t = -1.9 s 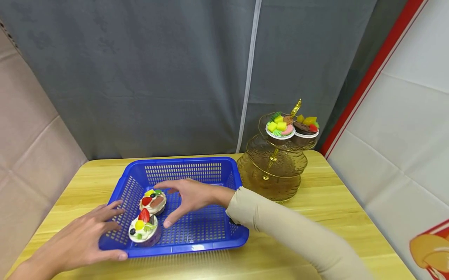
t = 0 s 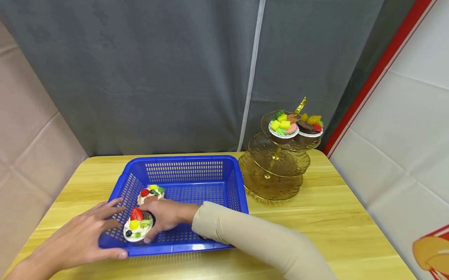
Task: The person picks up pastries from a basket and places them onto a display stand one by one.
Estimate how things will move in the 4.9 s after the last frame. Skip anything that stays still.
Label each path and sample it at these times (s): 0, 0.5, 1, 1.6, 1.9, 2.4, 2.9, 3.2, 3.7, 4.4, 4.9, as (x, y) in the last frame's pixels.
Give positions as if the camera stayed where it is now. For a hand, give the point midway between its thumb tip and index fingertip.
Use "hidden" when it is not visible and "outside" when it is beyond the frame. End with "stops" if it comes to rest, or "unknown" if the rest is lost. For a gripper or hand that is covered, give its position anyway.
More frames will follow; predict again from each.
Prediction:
purple cup cake with strawberry and cream: (139, 227) (138, 226) (142, 216) (158, 205) (171, 197) (201, 182) (228, 170) (241, 164) (253, 158) (258, 158) (265, 159)
right hand: (138, 233) (136, 229) (140, 219) (156, 208) (169, 200) (201, 183) (227, 172) (241, 165) (253, 158) (259, 159) (266, 158)

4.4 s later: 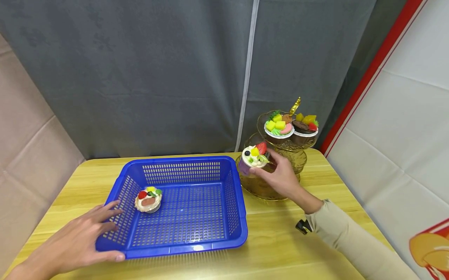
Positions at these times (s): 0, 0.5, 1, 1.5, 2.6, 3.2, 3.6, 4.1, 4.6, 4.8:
purple cup cake with strawberry and cream: (254, 159) (261, 159) (270, 158) (282, 159) (291, 160) stops
right hand: (255, 159) (262, 159) (272, 158) (284, 158) (293, 155) (303, 156) (292, 168) (253, 174) (219, 174) (208, 175)

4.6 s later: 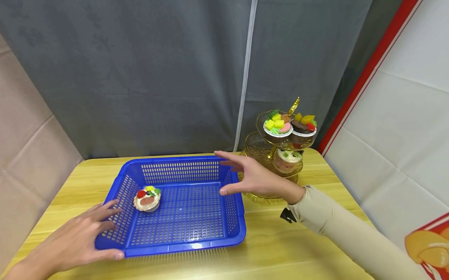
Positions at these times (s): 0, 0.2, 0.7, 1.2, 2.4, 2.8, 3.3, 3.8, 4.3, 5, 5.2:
cream fruit tart with brown wafer: (147, 199) (147, 199) (147, 199) (147, 199) (147, 199) (146, 198) (144, 200) (147, 200) (146, 196) (159, 192) (176, 183)
right hand: (216, 173) (206, 174) (184, 176) (168, 179) (145, 199) (143, 200) (142, 201) (144, 202) (143, 199) (156, 193) (173, 184)

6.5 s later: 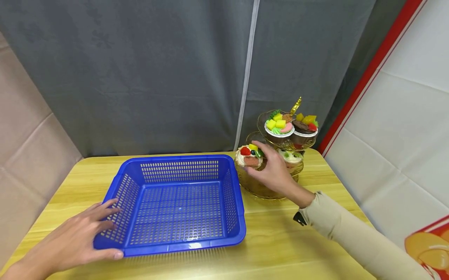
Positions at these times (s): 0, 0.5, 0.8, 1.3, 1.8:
cream fruit tart with brown wafer: (249, 157) (258, 155) stops
right hand: (249, 155) (259, 152) (263, 153) stops

